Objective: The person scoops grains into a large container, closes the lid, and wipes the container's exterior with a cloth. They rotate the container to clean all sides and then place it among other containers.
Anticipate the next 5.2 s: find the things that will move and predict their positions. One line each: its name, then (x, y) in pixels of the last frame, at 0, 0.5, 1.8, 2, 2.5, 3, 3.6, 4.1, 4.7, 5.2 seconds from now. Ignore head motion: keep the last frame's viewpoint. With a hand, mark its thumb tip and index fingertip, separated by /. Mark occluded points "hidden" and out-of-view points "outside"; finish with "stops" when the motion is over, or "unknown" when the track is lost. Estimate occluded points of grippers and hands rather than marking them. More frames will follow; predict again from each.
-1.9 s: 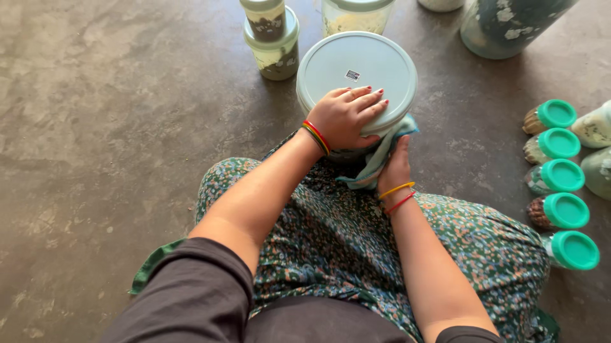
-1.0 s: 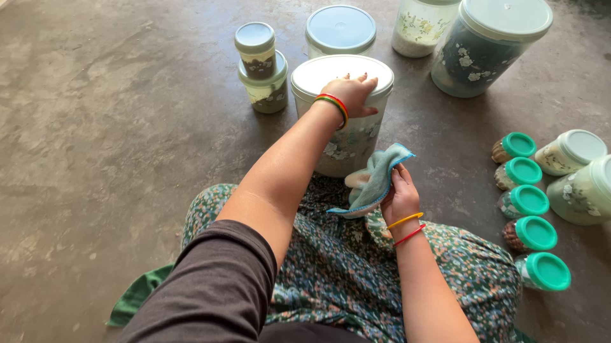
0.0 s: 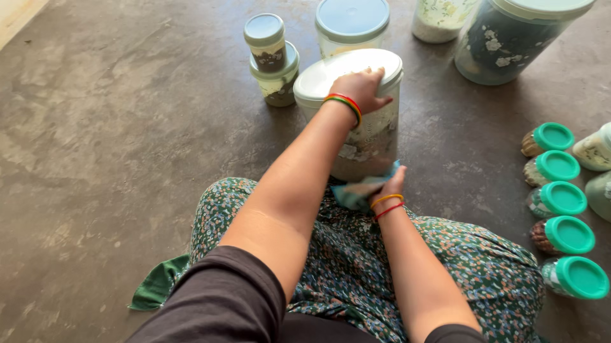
large floral grain container with pale lid: (353, 116) (354, 119) (341, 125) (344, 119) (340, 121) (346, 132) (346, 119) (337, 121) (345, 127) (353, 120)
light blue cloth: (365, 189) (405, 177) (375, 156) (370, 164) (378, 137) (396, 165) (382, 165) (367, 129) (402, 168) (387, 145)
left hand: (392, 100)/(381, 72) (387, 86)/(367, 58) (356, 84)/(343, 61) (370, 79)/(354, 58) (377, 92)/(353, 68) (359, 112)/(371, 83) (383, 70)/(368, 56) (331, 76)/(315, 62) (365, 88)/(365, 65) (391, 77)/(375, 64)
right hand: (405, 165)/(383, 158) (427, 158)/(431, 156) (400, 134)/(400, 127) (357, 171)/(386, 152) (350, 142)/(369, 115) (404, 125)/(385, 125) (397, 144)/(407, 129) (329, 142)/(343, 109) (410, 122)/(392, 125) (357, 166)/(377, 139)

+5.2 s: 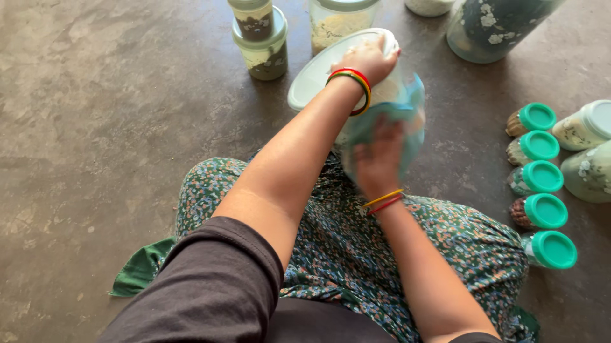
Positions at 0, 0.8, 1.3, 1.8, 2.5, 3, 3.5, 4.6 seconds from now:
large floral grain container with pale lid: (355, 97) (358, 111) (354, 112) (354, 112) (359, 110) (357, 109) (354, 107) (357, 102)
light blue cloth: (391, 124) (387, 135) (386, 137) (388, 139) (377, 134) (383, 124) (369, 112) (384, 124)
left hand: (397, 50)/(380, 35) (384, 87)/(383, 53) (385, 76)/(381, 48) (382, 80)/(374, 49) (389, 97)/(388, 53) (374, 85)/(368, 42) (366, 75)/(356, 34) (399, 75)/(381, 40)
right hand: (359, 146)/(381, 118) (412, 87)/(407, 72) (411, 104)/(408, 94) (383, 127)/(404, 87) (398, 95)/(410, 67) (493, 98)/(490, 68) (392, 108)/(401, 90) (409, 109)/(416, 91)

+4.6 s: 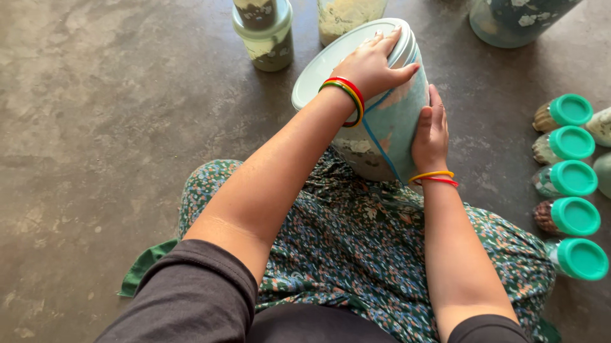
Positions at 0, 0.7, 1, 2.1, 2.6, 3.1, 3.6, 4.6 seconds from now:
large floral grain container with pale lid: (367, 100) (383, 105) (387, 128) (397, 104) (391, 92) (403, 95) (383, 94) (401, 92)
light blue cloth: (396, 124) (412, 112) (444, 149) (455, 117) (435, 89) (443, 99) (446, 105) (422, 107)
left hand: (415, 70)/(396, 29) (441, 73)/(438, 39) (410, 147)/(441, 113) (440, 68)/(443, 35) (415, 28)/(398, 22) (454, 62)/(456, 25) (448, 33)/(430, 3) (344, 124)/(398, 54)
right hand: (425, 109)/(434, 86) (400, 110)/(436, 84) (436, 106)/(414, 108) (452, 104)/(433, 104) (412, 106)/(417, 96) (410, 103)/(458, 81) (439, 94)/(457, 97) (383, 122)/(447, 89)

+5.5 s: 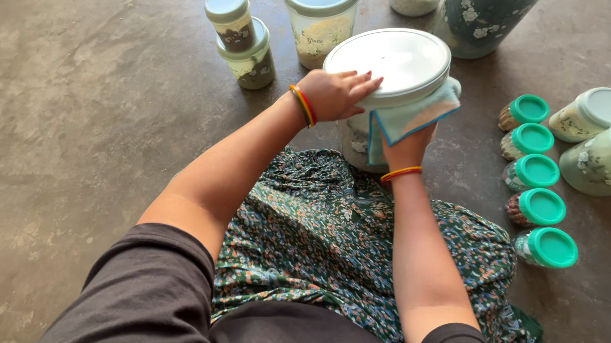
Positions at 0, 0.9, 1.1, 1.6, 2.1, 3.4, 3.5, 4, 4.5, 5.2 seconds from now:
large floral grain container with pale lid: (387, 97) (393, 91) (389, 97) (358, 107) (361, 98) (379, 103) (378, 103) (363, 106) (365, 104) (384, 107)
light blue cloth: (412, 114) (417, 155) (416, 157) (422, 141) (381, 91) (404, 119) (402, 118) (424, 91) (427, 142) (434, 126)
left hand: (363, 112)/(381, 77) (404, 96)/(411, 49) (398, 107)/(406, 58) (373, 66)/(347, 60) (370, 37)/(363, 27) (437, 63)/(430, 35) (435, 62)/(430, 37) (405, 65)/(410, 32) (409, 73)/(402, 34) (432, 94)/(435, 47)
right hand: (375, 117)/(427, 95) (436, 126)/(414, 120) (433, 132)/(410, 128) (433, 117)/(422, 132) (322, 120)/(355, 89) (346, 140)/(371, 121) (349, 137)/(377, 117) (412, 104)/(421, 86) (432, 121)/(428, 122) (444, 102)/(457, 97)

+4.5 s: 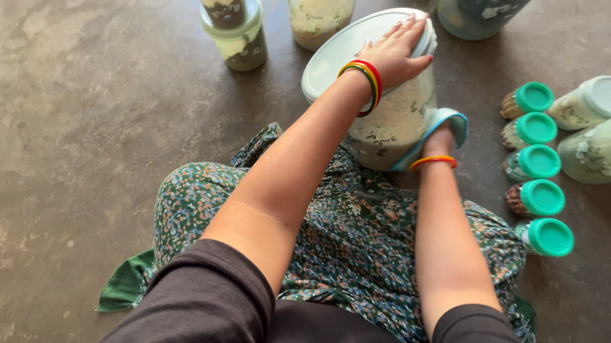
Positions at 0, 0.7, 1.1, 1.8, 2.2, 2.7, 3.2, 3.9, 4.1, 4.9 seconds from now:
large floral grain container with pale lid: (377, 93) (398, 97) (399, 83) (386, 96) (385, 91) (397, 93) (405, 90) (382, 91) (386, 93) (385, 81)
light blue cloth: (434, 131) (446, 117) (437, 96) (429, 137) (412, 99) (434, 139) (421, 113) (406, 117) (414, 132) (413, 85)
left hand: (429, 61)/(421, 17) (451, 85)/(456, 33) (473, 45)/(461, 23) (416, 65)/(407, 18) (427, 57)/(411, 17) (454, 76)/(447, 29) (467, 69)/(461, 26) (419, 58)/(418, 16) (393, 68)/(401, 21) (436, 28)/outside
right hand: (441, 110)/(435, 110) (459, 92)/(472, 87) (417, 98)/(447, 83) (455, 96)/(451, 98) (411, 96)/(438, 69) (458, 109)/(447, 109) (451, 90)/(474, 68) (434, 78)/(439, 65) (437, 93)/(424, 94) (388, 105)/(421, 80)

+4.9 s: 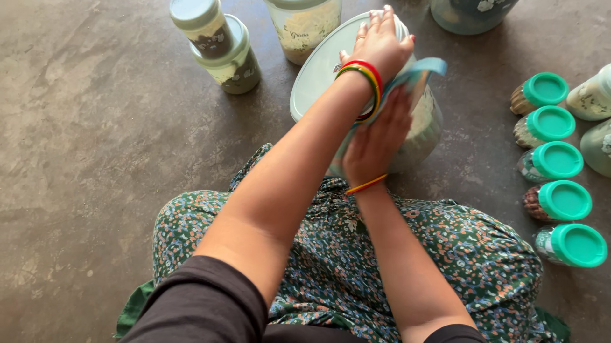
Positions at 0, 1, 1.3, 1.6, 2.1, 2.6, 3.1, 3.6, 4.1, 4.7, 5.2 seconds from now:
large floral grain container with pale lid: (368, 93) (372, 95) (367, 99) (371, 100) (372, 104) (350, 124) (358, 95) (349, 100) (355, 110) (352, 104) (372, 111)
light blue cloth: (387, 100) (412, 100) (401, 130) (408, 138) (412, 143) (400, 154) (378, 110) (358, 116) (404, 131) (364, 118) (425, 139)
left hand: (412, 35)/(385, 7) (413, 36)/(381, 13) (430, 57)/(380, 21) (380, 118)/(373, 38) (372, 157)/(374, 88) (369, 147)/(358, 80) (402, 40)/(384, 12) (381, 57)/(374, 18) (387, 69)/(388, 33) (384, 55)/(376, 30) (427, 72)/(423, 38)
right hand: (362, 122)/(395, 93) (384, 128)/(413, 98) (425, 99)/(429, 70) (433, 105)/(433, 92) (445, 109)/(449, 108) (421, 119)/(412, 127) (364, 119)/(390, 87) (359, 103)/(384, 76) (428, 101)/(420, 94) (380, 98)/(393, 74) (440, 111)/(425, 110)

